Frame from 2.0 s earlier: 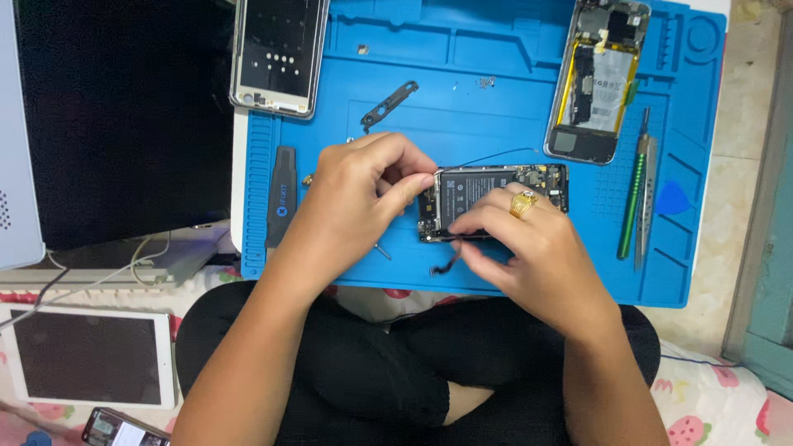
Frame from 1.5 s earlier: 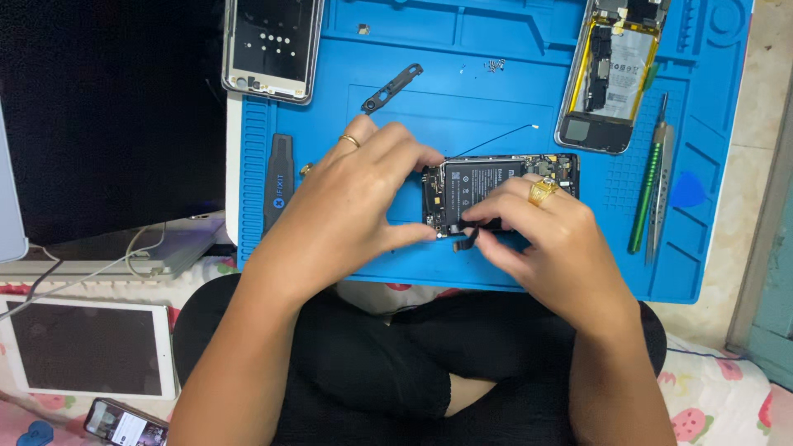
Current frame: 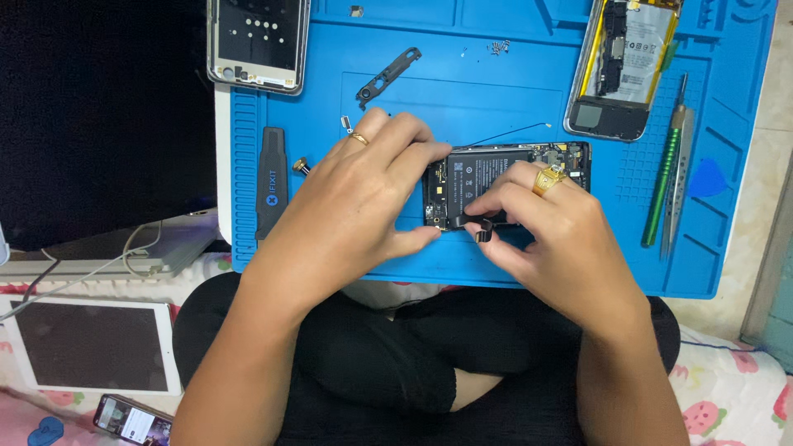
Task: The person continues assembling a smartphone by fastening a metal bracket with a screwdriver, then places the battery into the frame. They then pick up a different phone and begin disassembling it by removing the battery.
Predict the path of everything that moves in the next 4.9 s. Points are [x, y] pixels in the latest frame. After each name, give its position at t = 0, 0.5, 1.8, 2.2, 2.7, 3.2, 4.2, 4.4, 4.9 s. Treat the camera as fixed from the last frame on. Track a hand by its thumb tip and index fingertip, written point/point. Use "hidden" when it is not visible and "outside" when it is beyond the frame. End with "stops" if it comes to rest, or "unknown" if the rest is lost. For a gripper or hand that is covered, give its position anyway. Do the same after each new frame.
open black smartphone chassis: [507, 186] [506, 186] [505, 189] [506, 188] [505, 188] [502, 189] [478, 187] [488, 188] [516, 187]
black Mi battery: [483, 181] [483, 181] [483, 181] [483, 181] [483, 181] [483, 181] [481, 194] [506, 192] [701, 150]
small circuit board with ribbon cable and antenna wire: [437, 193] [435, 193] [417, 135] [418, 135] [418, 136] [420, 135] [410, 130] [410, 129] [440, 174]
left hand: [437, 237]/[442, 152] [428, 236]/[437, 155] [429, 187]/[418, 71] [427, 188]/[418, 68] [428, 189]/[419, 67] [429, 187]/[421, 65] [418, 180]/[406, 60] [418, 178]/[407, 73] [431, 201]/[425, 157]
right hand: [477, 226]/[477, 214] [473, 231]/[473, 207] [547, 173]/[548, 155] [543, 170]/[547, 151] [544, 172]/[547, 155] [542, 169]/[549, 163] [480, 231]/[476, 176] [488, 224]/[483, 168] [657, 159]/[707, 112]

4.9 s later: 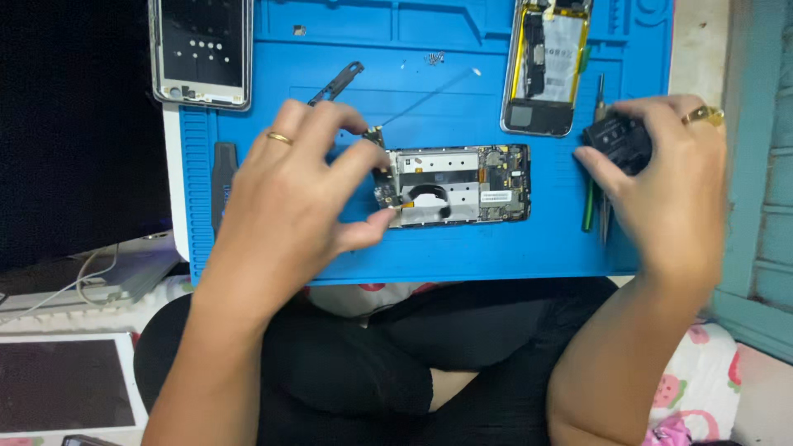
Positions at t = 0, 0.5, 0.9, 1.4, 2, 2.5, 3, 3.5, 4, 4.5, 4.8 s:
small circuit board with ribbon cable and antenna wire: [384, 177] [396, 194] [396, 180] [398, 162] [400, 159] [399, 159] [400, 157] [394, 173] [388, 188] stops
left hand: [380, 204]/[367, 162] [396, 217]/[388, 180] [461, 206]/[451, 209] [452, 212]/[462, 212] [449, 215]/[455, 216] [444, 213]/[453, 216] [446, 213]/[454, 213] [448, 216]/[444, 211] [381, 218]/[382, 163] [386, 210]/[390, 158] [387, 217]/[373, 160]
right hand: [584, 152]/[619, 108] [447, 217]/[458, 205] [470, 205]/[479, 192] [509, 217]/[507, 211] [503, 230]/[499, 218] [502, 229]/[490, 219] [499, 230]/[490, 218] [496, 225]/[490, 217] [415, 190]/[408, 185] [411, 195]/[400, 195] [403, 179]/[391, 182]

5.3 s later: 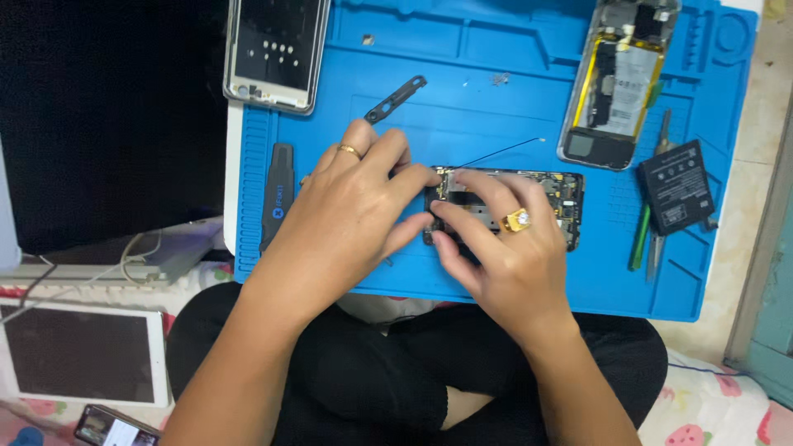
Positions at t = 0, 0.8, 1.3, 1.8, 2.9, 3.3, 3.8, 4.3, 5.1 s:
black plastic speaker module: [602, 85] [602, 85] [602, 85] [602, 85] [486, 184] [393, 188] [477, 183] [434, 203] [438, 206]
left hand: [425, 221]/[421, 180] [351, 109]/[369, 102] [376, 113]/[364, 103] [377, 105]/[400, 97] [486, 139]/[472, 131] [419, 187]/[407, 167] [475, 230]/[453, 168] [419, 253]/[424, 191] [424, 256]/[431, 190]
right hand: [438, 218]/[437, 203] [437, 226]/[441, 211] [433, 224]/[435, 211] [435, 229]/[442, 216] [438, 236]/[462, 200] [464, 209]/[448, 214] [486, 203]/[489, 218] [487, 173]/[483, 151] [485, 168]/[476, 164]

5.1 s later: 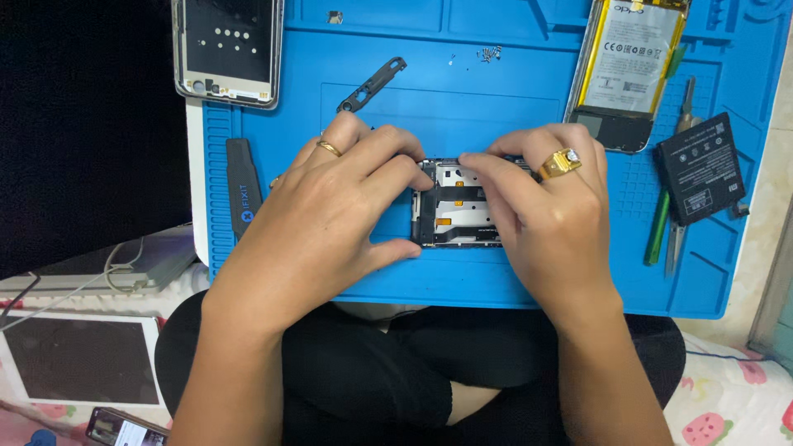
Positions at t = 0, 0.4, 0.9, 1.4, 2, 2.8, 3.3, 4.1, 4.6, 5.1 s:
open black smartphone chassis: [488, 202] [498, 201] [500, 201] [501, 202] [500, 204] [511, 203] [503, 206] stops
gold precision screwdriver: [276, 181] [276, 181] [276, 181] [276, 181] [276, 181] [319, 88] [340, 33] [418, 85] [410, 78] [381, 139]
left hand: [414, 261]/[417, 189] [413, 254]/[411, 192] [415, 247]/[406, 196] [425, 174]/[405, 185] [330, 204]/[272, 236] [333, 77]/[343, 82] [367, 44]/[349, 14] [442, 86]/[434, 76] [433, 85]/[421, 76] [408, 160]/[375, 127]
right hand: [479, 160]/[468, 155] [452, 189]/[446, 179] [433, 219]/[426, 212] [414, 226]/[431, 221] [411, 231]/[420, 223] [422, 230]/[437, 221] [438, 221]/[447, 212] [511, 179]/[507, 182] [534, 164]/[525, 173] [474, 202]/[496, 173]

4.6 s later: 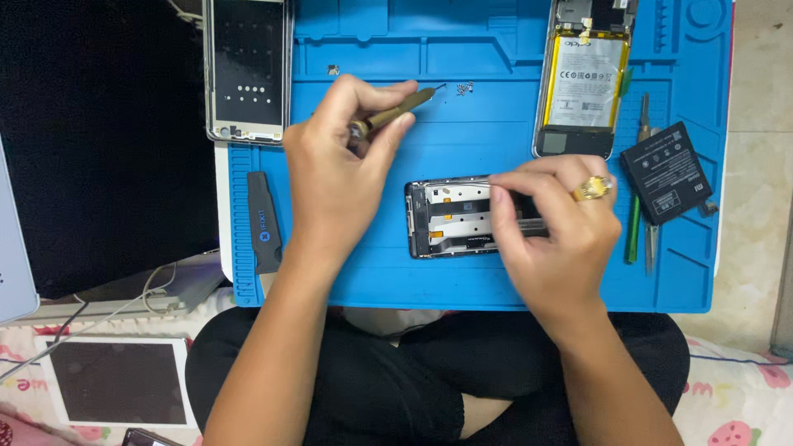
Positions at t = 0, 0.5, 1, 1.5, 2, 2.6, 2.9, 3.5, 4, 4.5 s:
gold precision screwdriver: [393, 113] [366, 162] [400, 175] [402, 176] [378, 152] [391, 155] hidden hidden hidden hidden
left hand: [409, 117]/[397, 111] [384, 176]/[357, 152] [413, 189]/[394, 166] [421, 192]/[399, 168] [392, 176]/[350, 124] [403, 176]/[380, 127] [422, 165]/[426, 142] [410, 164]/[423, 140] [424, 166]/[435, 140] [428, 160]/[431, 137]
right hand: [501, 176]/[494, 184] [453, 211]/[469, 185] [464, 201]/[471, 206] [455, 203]/[470, 199] [409, 256]/[409, 213] stops

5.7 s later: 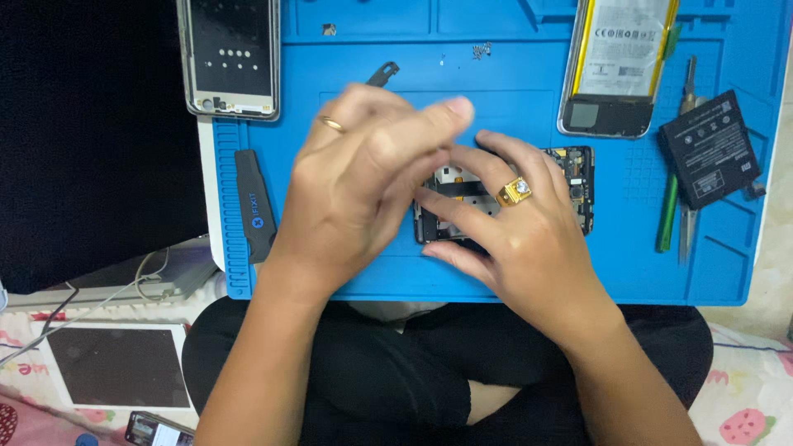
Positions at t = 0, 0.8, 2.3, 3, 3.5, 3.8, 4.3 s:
open black smartphone chassis: [503, 193] [505, 196] [536, 204] [502, 198] stops
gold precision screwdriver: hidden [423, 141] [439, 65] [412, 147] [418, 163] stops
left hand: [446, 142]/[453, 109] [431, 147]/[446, 105] [451, 75]/outside [429, 160]/[385, 92] [442, 177]/[396, 108] stops
right hand: [422, 243]/[423, 195] [424, 243]/[423, 192] [510, 172]/[530, 145] [481, 178]/[492, 189] [472, 186]/[491, 194] stops

